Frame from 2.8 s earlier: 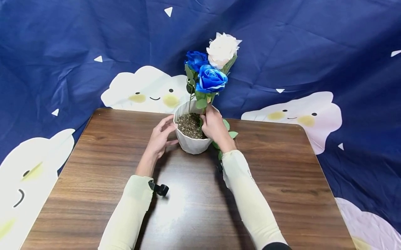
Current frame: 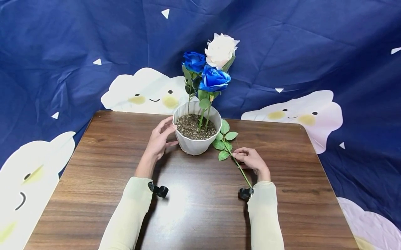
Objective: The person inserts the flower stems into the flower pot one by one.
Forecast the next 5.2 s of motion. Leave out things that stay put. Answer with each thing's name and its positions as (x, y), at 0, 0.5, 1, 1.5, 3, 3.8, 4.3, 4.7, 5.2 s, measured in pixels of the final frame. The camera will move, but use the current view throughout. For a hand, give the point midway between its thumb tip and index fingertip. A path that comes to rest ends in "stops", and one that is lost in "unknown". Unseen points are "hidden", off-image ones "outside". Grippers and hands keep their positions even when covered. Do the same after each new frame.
pale green rose: (225, 144) (224, 145) (230, 143) (240, 132) (262, 111) (265, 101) (266, 98) (247, 89) (238, 88)
right hand: (238, 153) (237, 160) (239, 159) (241, 147) (250, 126) (250, 115) (239, 112) (232, 110) (228, 111)

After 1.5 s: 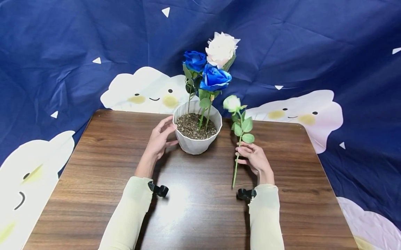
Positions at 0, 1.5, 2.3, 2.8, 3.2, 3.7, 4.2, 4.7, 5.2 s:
pale green rose: (241, 132) (264, 110) (268, 101) (269, 97) (250, 88) (241, 87) (237, 86) (223, 93) (225, 92)
right hand: (242, 146) (250, 126) (250, 114) (239, 111) (233, 109) (228, 110) (225, 113) (220, 117) (219, 117)

